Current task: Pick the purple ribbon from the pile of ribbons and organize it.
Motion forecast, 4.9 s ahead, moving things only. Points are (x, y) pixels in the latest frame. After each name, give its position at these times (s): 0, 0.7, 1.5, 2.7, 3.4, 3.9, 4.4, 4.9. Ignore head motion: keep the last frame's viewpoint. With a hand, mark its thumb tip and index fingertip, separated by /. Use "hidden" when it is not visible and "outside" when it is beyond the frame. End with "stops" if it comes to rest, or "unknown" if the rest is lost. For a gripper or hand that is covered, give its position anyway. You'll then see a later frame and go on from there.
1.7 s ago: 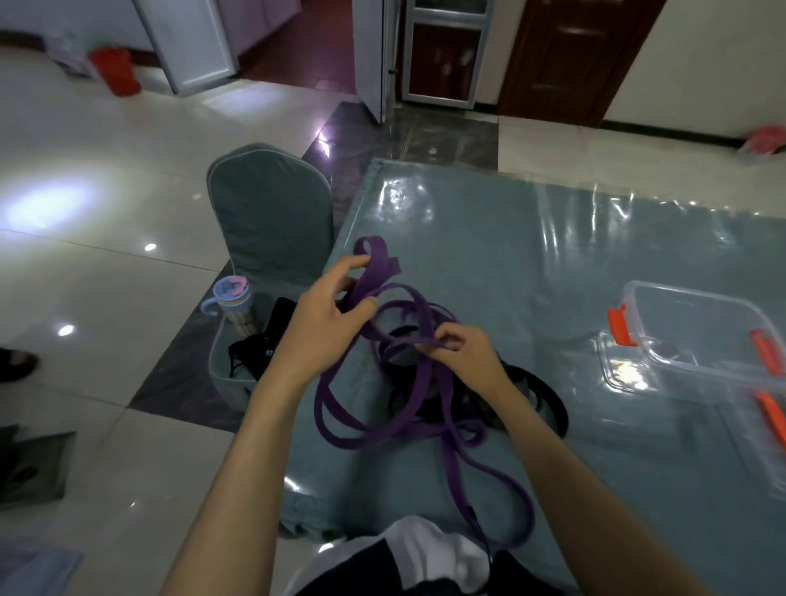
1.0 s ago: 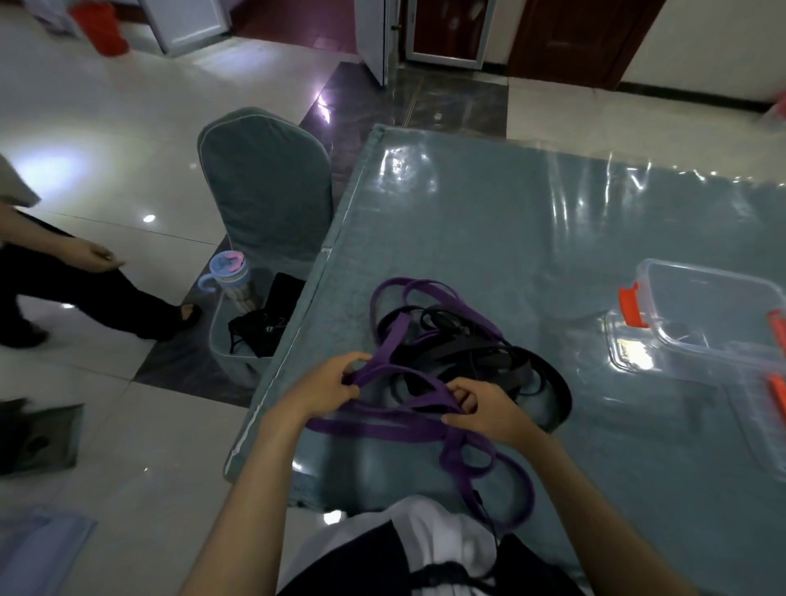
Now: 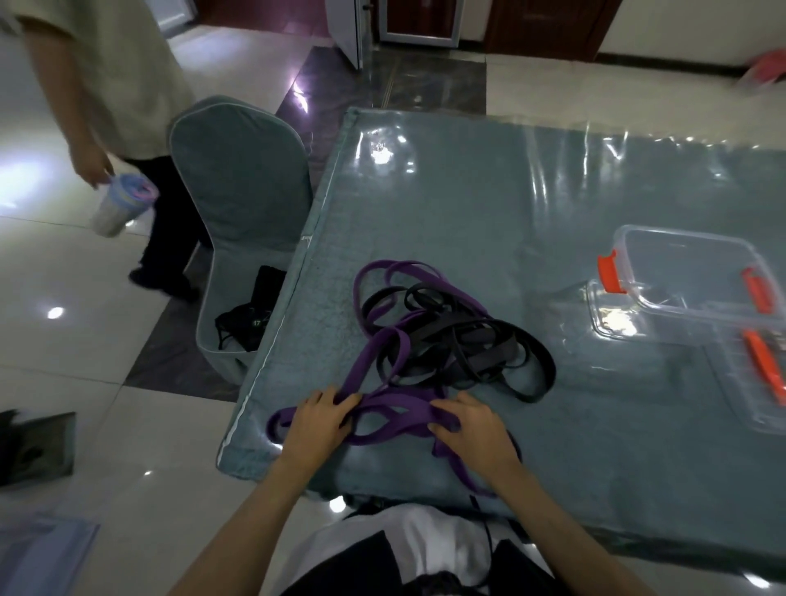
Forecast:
purple ribbon: (383, 406) (393, 385) (384, 318) (680, 395) (673, 416) (689, 423) stops
bunch of black ribbons: (461, 344) (461, 344) (461, 344) (461, 344) (461, 344) (461, 344) (487, 351) (459, 347)
left hand: (341, 442)/(353, 410) (356, 404)/(353, 370) (409, 331)/(382, 297) (728, 428)/(734, 365) (667, 444)/(663, 384) (484, 394)/(486, 323) (464, 401)/(483, 353) (424, 376)/(436, 328)
right hand: (431, 427)/(432, 403) (448, 399)/(453, 385) (418, 355)/(416, 320) (761, 412)/(764, 405) (728, 425)/(729, 401) (569, 408)/(568, 370) (516, 382)/(532, 335) (470, 334)/(504, 314)

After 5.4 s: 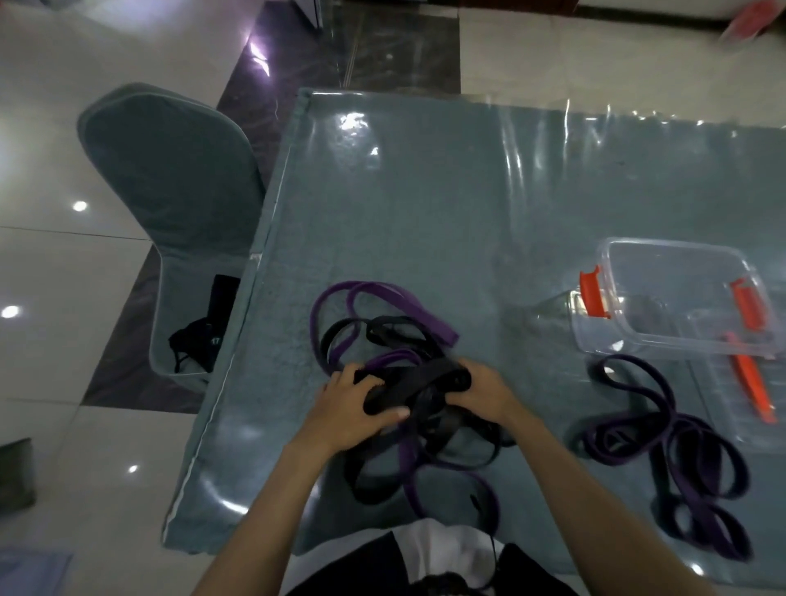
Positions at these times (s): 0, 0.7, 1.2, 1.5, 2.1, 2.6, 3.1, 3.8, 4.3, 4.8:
purple ribbon: (371, 322) (371, 322) (371, 322) (371, 322) (371, 322) (371, 322) (395, 326) (361, 316) stops
bunch of black ribbons: (418, 399) (414, 406) (434, 415) (429, 410) (457, 407) (441, 414) (445, 412) (432, 415) (424, 405) (433, 409)
left hand: (404, 412)/(385, 384) (336, 371)/(320, 362) (321, 376)/(308, 370) (340, 361)/(339, 351) (440, 384)/(440, 377) (394, 381)/(389, 348) (343, 315)/(352, 304) (386, 349)/(387, 339) (378, 346)/(360, 312) (390, 417)/(344, 379)
right hand: (449, 401)/(450, 386) (479, 409)/(466, 382) (476, 412)/(490, 376) (477, 404)/(490, 360) (476, 322)/(470, 308) (473, 357)/(461, 336) (499, 363)/(498, 346) (462, 347)/(453, 336) (468, 375)/(473, 329) (492, 404)/(504, 363)

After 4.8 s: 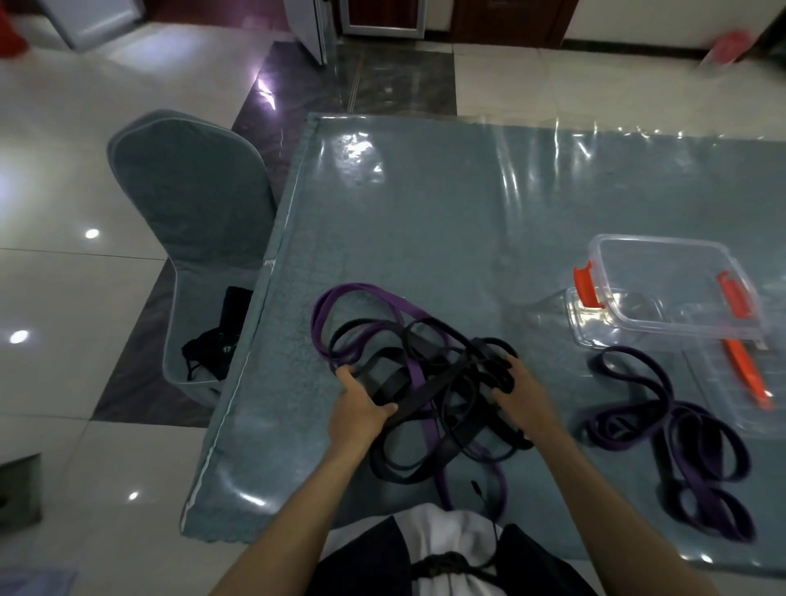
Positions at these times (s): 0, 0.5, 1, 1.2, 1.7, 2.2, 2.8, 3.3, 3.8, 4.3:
purple ribbon: (371, 320) (371, 320) (371, 320) (371, 320) (380, 326) (397, 347) (351, 349) (331, 348) (376, 332) (403, 320)
bunch of black ribbons: (440, 396) (443, 406) (453, 397) (474, 387) (496, 368) (492, 353) (486, 359) (483, 386) (500, 379) (488, 392)
left hand: (399, 405)/(355, 370) (399, 428)/(385, 393) (416, 416)/(414, 383) (472, 392)/(450, 362) (455, 389)/(446, 375) (422, 401)/(429, 392) (339, 364)/(338, 354) (323, 348)/(318, 347) (388, 310)/(389, 329) (356, 331)/(357, 331)
right hand: (496, 393)/(506, 355) (478, 411)/(512, 369) (505, 347)/(526, 328) (487, 351)/(494, 325) (525, 389)/(519, 339) (522, 379)/(521, 336) (513, 387)/(517, 340) (480, 391)/(499, 361) (372, 389)/(373, 378) (446, 356)/(447, 330)

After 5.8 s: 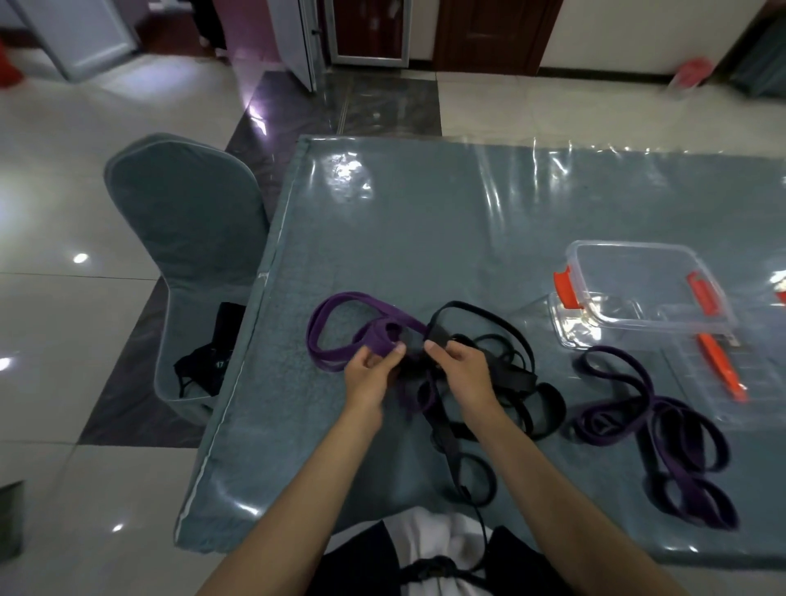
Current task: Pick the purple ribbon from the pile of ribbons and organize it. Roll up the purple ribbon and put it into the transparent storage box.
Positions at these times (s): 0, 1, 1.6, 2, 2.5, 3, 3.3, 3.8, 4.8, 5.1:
purple ribbon: (366, 334) (356, 344) (360, 352) stops
bunch of black ribbons: (485, 383) (471, 387) (465, 400) (479, 417) (620, 400) outside outside outside outside outside
left hand: (402, 349)/(395, 351) (403, 400)/(393, 380) (467, 419)/(443, 405) (477, 438)/(434, 396) (644, 442)/(590, 373) outside outside outside (756, 471)/(732, 442) (593, 476)/(576, 447)
right hand: (425, 347)/(442, 365) (489, 400)/(506, 357) (474, 427)/(476, 411) (495, 436)/(491, 426) (648, 439)/(647, 419) outside outside outside outside (688, 479)/(675, 468)

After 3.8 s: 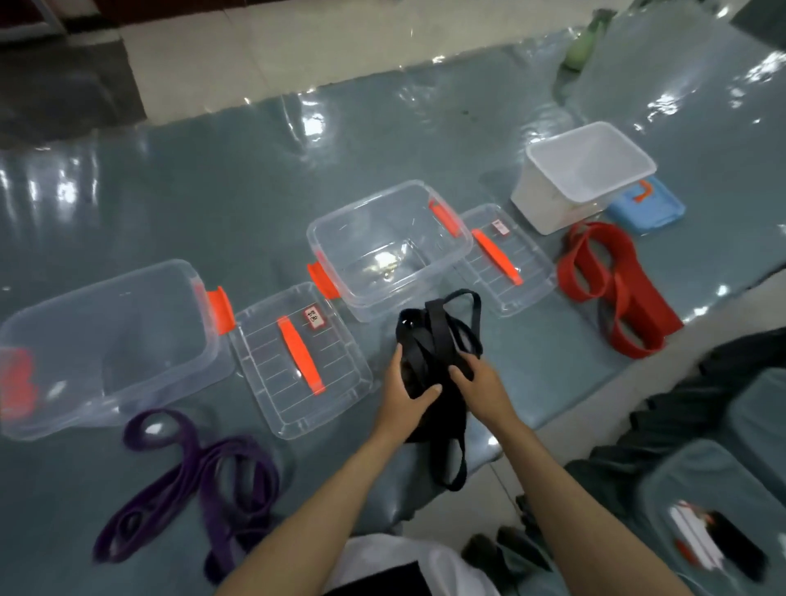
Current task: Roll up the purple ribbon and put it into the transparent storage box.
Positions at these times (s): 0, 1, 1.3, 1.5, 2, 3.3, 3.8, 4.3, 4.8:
purple ribbon: outside outside outside outside outside outside (116, 504) (227, 468) (221, 476)
bunch of black ribbons: (436, 362) (436, 379) stops
left hand: (440, 389)/(402, 344) (192, 560)/(190, 521) outside outside outside outside outside (184, 588)/(129, 515) (131, 566)/(110, 555)
right hand: (454, 371)/(454, 358) (275, 524)/(275, 497) outside outside outside outside (75, 586)/(48, 553) (239, 521)/(254, 473) (253, 484)/(243, 465)

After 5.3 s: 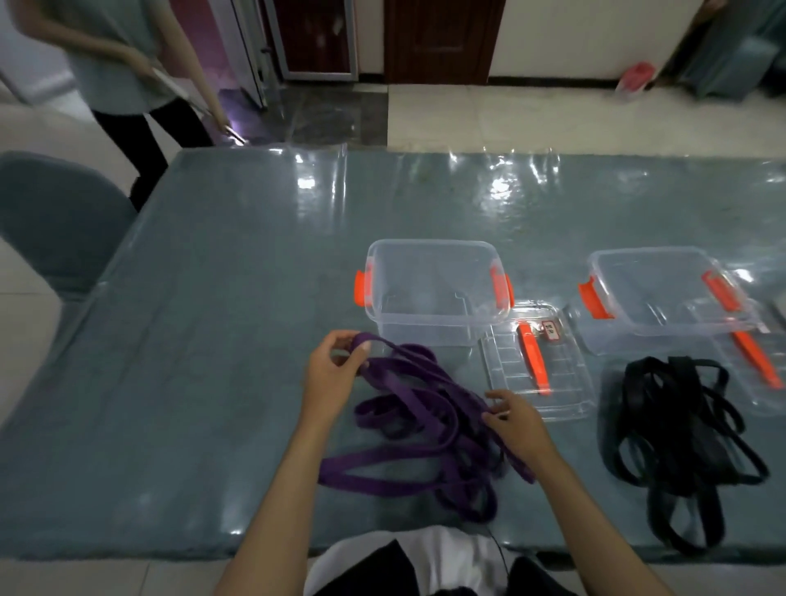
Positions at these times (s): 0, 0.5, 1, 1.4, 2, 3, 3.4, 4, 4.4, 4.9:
purple ribbon: (411, 399) (403, 363) (392, 346) (400, 310) (395, 313) (403, 300) (404, 295) (392, 278) (422, 269) (425, 263)
left hand: (364, 346)/(361, 340) (351, 360)/(337, 326) (405, 344)/(396, 334) (396, 309)/(387, 295) (396, 318)/(389, 297) (413, 310)/(405, 283) (403, 301)/(401, 270) (382, 270)/(375, 260) (405, 267)/(408, 241) (415, 273)/(404, 257)
right hand: (483, 417)/(488, 398) (456, 345)/(464, 332) (393, 333)/(394, 310) (390, 307)/(385, 275) (410, 303)/(409, 282) (420, 294)/(399, 292) (419, 283)/(412, 264) (399, 282)/(410, 278) (425, 274)/(432, 256) (431, 266)/(438, 254)

